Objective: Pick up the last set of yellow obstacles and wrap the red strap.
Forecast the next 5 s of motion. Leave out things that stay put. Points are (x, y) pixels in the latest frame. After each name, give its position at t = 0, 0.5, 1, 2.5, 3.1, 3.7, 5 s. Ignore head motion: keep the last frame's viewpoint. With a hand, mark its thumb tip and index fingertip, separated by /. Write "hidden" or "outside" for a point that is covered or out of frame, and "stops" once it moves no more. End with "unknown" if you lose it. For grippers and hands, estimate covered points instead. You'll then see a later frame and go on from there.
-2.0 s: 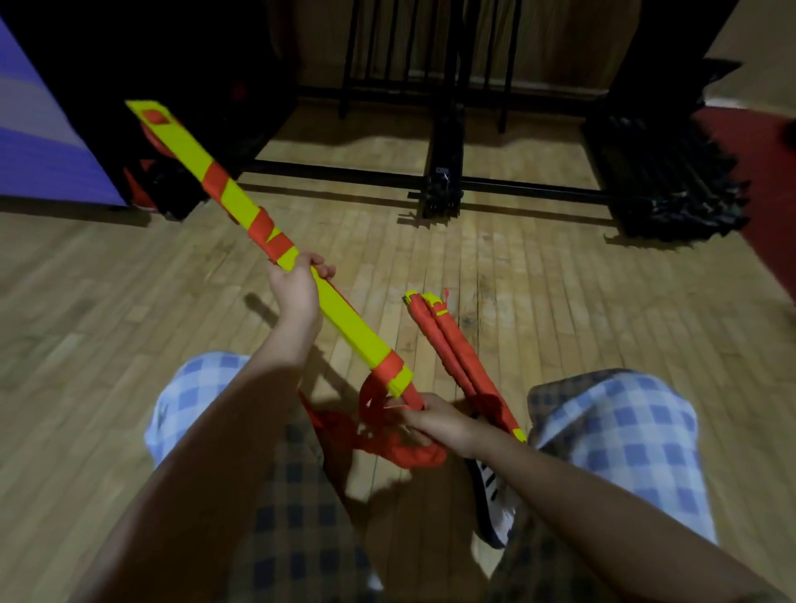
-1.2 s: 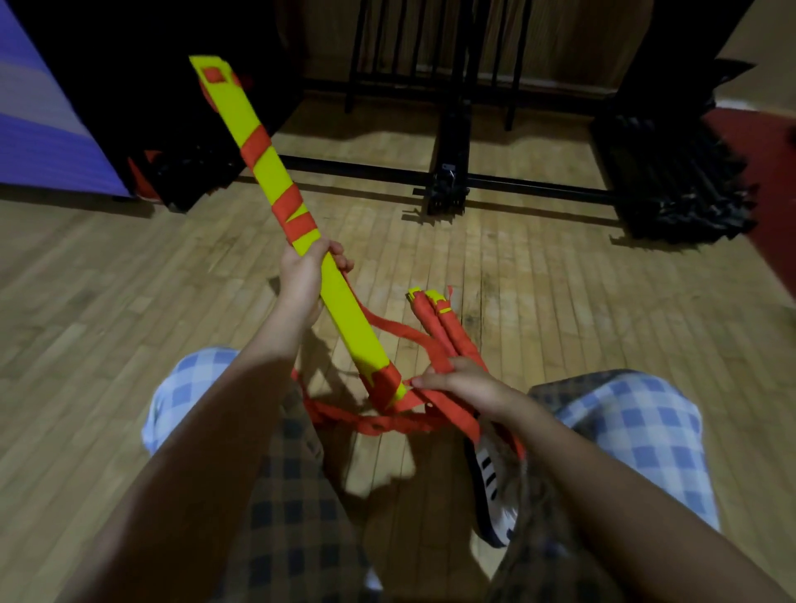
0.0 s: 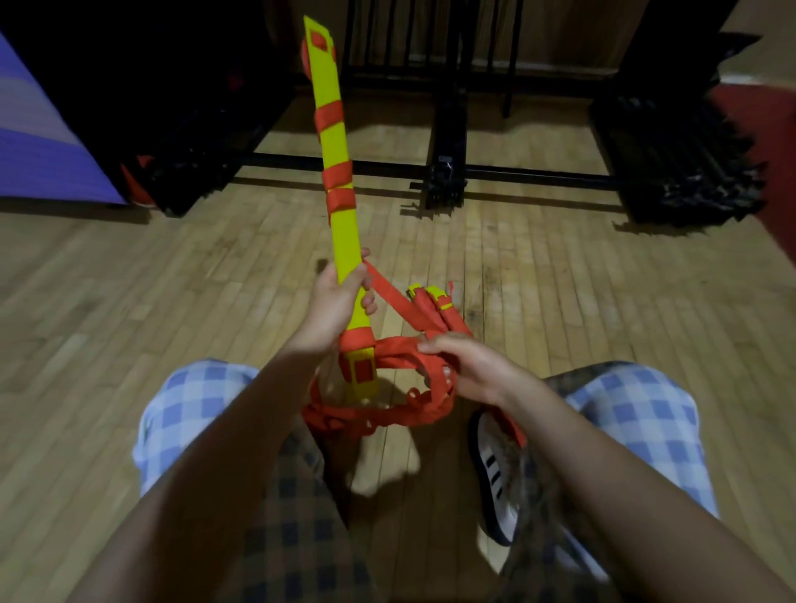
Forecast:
yellow slat bundle with red strap: (345, 224) (371, 230) (395, 271) (344, 257) (364, 249) (361, 264) (356, 275)
left hand: (362, 268)/(368, 256) (413, 312)/(396, 276) (415, 314)/(418, 291) (351, 286)/(349, 287) (357, 262)/(372, 278) (371, 266)/(369, 269) (379, 286)/(369, 276)
right hand: (406, 349)/(409, 350) (422, 321)/(420, 321) (429, 303)/(427, 306) (488, 306)/(467, 339) (481, 324)/(483, 349) (464, 334)/(479, 359) (451, 338)/(463, 352)

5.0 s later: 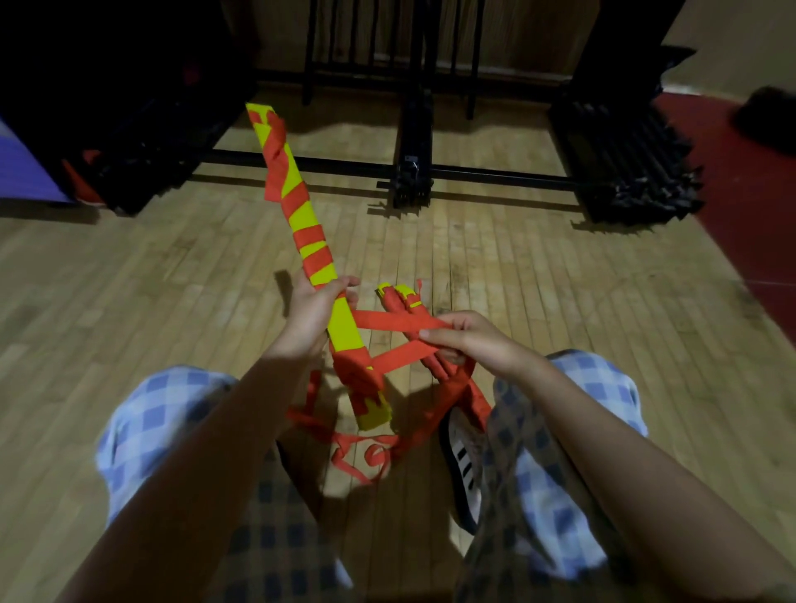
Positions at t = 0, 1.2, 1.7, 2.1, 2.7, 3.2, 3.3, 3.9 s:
yellow slat bundle with red strap: (322, 274) (320, 266) (314, 265) (314, 289) (301, 300) (287, 316) (287, 320) (256, 321)
left hand: (346, 284)/(335, 275) (341, 290)/(329, 270) (319, 266)/(330, 277) (340, 287)/(317, 270) (322, 292)/(303, 279) (295, 297)/(289, 292) (295, 299)/(291, 297) (261, 302)/(259, 302)
right hand: (418, 334)/(430, 347) (416, 369)/(409, 369) (401, 371)/(396, 372) (397, 384)/(401, 390) (423, 386)/(433, 396) (419, 407)/(440, 421) (419, 411)/(442, 419) (427, 398)/(441, 412)

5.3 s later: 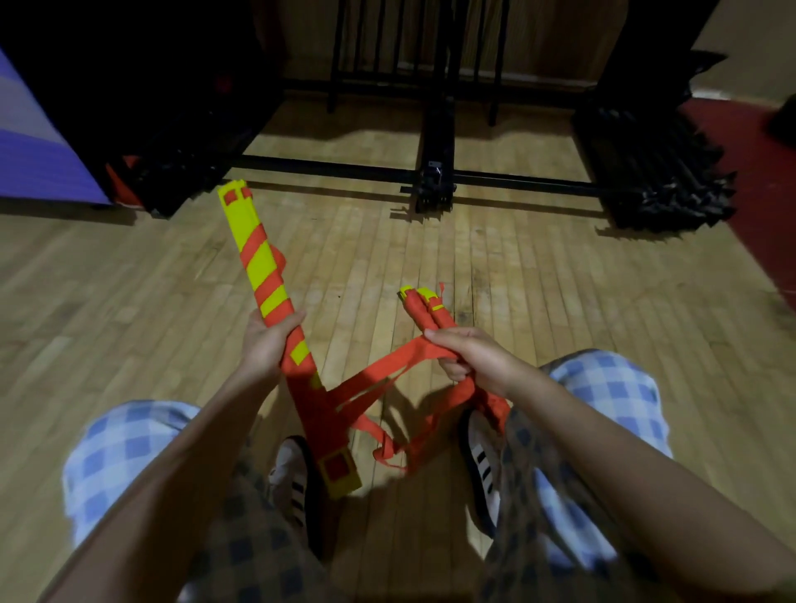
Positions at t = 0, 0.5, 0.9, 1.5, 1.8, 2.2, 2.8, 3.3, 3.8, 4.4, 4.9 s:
yellow slat bundle with red strap: (291, 338) (289, 342) (310, 345) (328, 330) (324, 318) (312, 307) (344, 294) (343, 294) (350, 302) (388, 339) (373, 340)
left hand: (304, 311)/(288, 307) (273, 300)/(290, 321) (315, 317)/(307, 314) (321, 283)/(329, 293) (297, 267)/(323, 275) (292, 271)/(314, 283) (305, 234)/(344, 232) (310, 233)/(353, 235) (331, 249)/(364, 263) (386, 289)/(387, 287) (378, 280)/(372, 271)
right hand: (424, 335)/(434, 353) (410, 350)/(410, 368) (413, 356)/(406, 366) (416, 383)/(414, 388) (449, 371)/(456, 382) (464, 378)/(467, 388) (376, 343)/(368, 368) (379, 379)/(389, 399) (424, 414)/(440, 414) (423, 373)/(425, 374) (426, 389)/(428, 391)

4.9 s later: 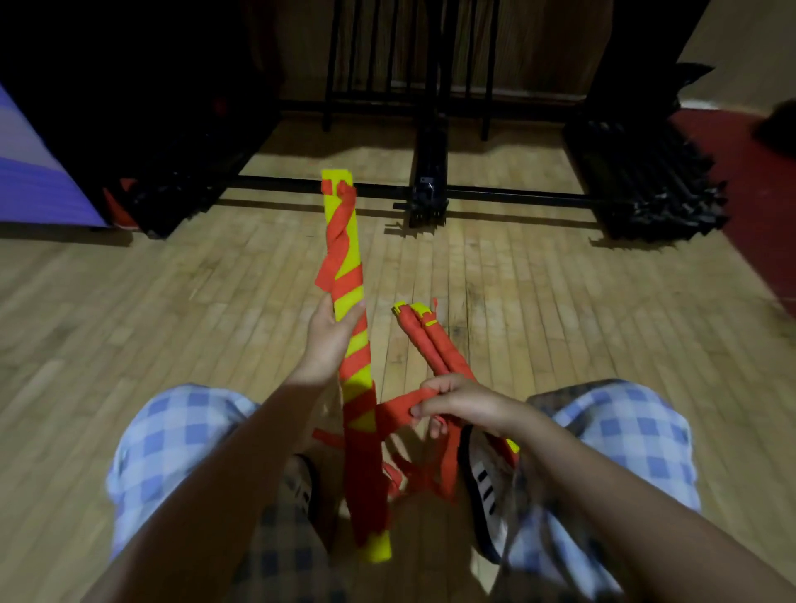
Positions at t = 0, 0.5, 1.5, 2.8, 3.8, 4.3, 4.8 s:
yellow slat bundle with red strap: (356, 363) (356, 368) (352, 351) (345, 369) (365, 349) (376, 358) (352, 359)
left hand: (361, 301)/(355, 293) (332, 294)/(352, 313) (339, 296)/(340, 291) (315, 283)/(328, 285) (337, 284)/(361, 305) (370, 290)/(376, 289) (329, 286)/(356, 297)
right hand: (410, 412)/(412, 415) (398, 406)/(401, 409) (402, 418)/(422, 436) (411, 388)/(412, 392) (408, 382)/(405, 382) (409, 389)/(405, 382) (398, 402)/(393, 411)

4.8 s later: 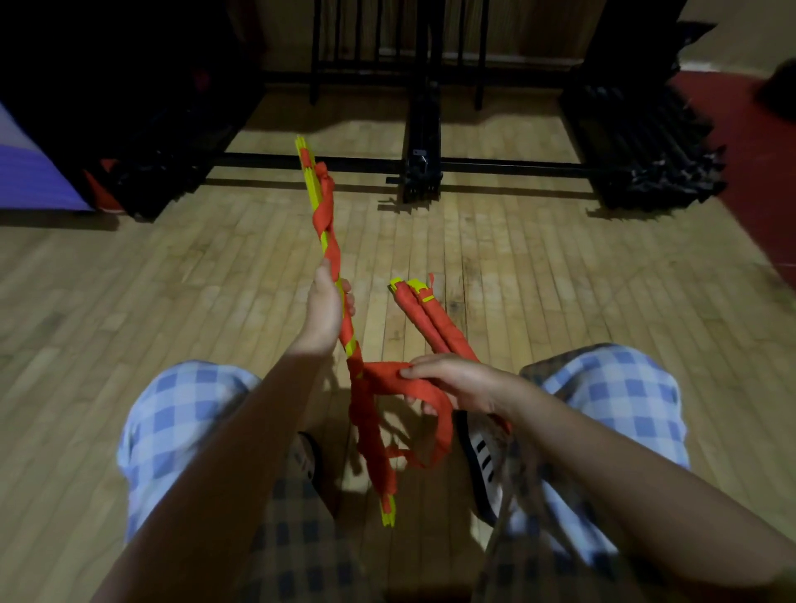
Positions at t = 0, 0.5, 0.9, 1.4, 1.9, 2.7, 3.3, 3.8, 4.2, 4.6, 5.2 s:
yellow slat bundle with red strap: (348, 333) (363, 342) (362, 344) (376, 344) (369, 350) (374, 352) (342, 347) (360, 351) (364, 340) (360, 347) (378, 375)
left hand: (322, 260)/(350, 271) (354, 272)/(354, 270) (322, 265)/(348, 282) (354, 268)/(373, 276) (341, 276)/(363, 292) (354, 273)/(370, 281) (317, 261)/(339, 285) (356, 271)/(361, 282) (346, 265)/(355, 280) (325, 262)/(349, 281) (345, 265)/(366, 280)
right hand: (397, 375)/(392, 384) (395, 366)/(389, 368) (408, 350)/(388, 347) (401, 360)/(403, 359) (400, 376)/(388, 378) (404, 381)/(402, 380) (397, 375)/(410, 379) (398, 369)/(404, 374) (400, 359)/(403, 364) (394, 365)/(387, 368) (398, 352)/(397, 357)

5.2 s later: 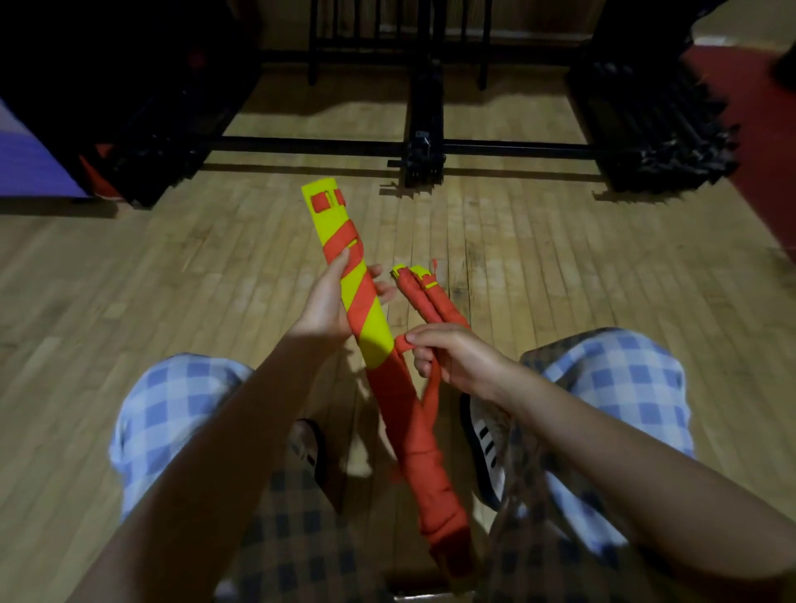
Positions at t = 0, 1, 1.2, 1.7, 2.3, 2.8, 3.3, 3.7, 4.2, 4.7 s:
yellow slat bundle with red strap: (383, 363) (388, 361) (393, 367) (415, 335) (385, 328) (371, 337) (365, 335) (385, 340) (380, 346) (381, 339)
left hand: (349, 251)/(370, 266) (381, 262)/(394, 269) (383, 268)/(394, 281) (380, 307)/(421, 346) (380, 283)/(406, 331) (373, 292)/(396, 326) (367, 287)/(389, 313) (405, 315)/(405, 320) (397, 292)/(409, 310) (397, 294)/(401, 307)
right hand: (404, 340)/(403, 345) (392, 351)/(400, 357) (392, 344)/(402, 359) (431, 300)/(438, 315) (434, 317)/(437, 309) (434, 316)/(441, 325) (424, 315)/(438, 319) (443, 305)/(452, 315) (408, 329)/(414, 312) (432, 311)/(429, 329)

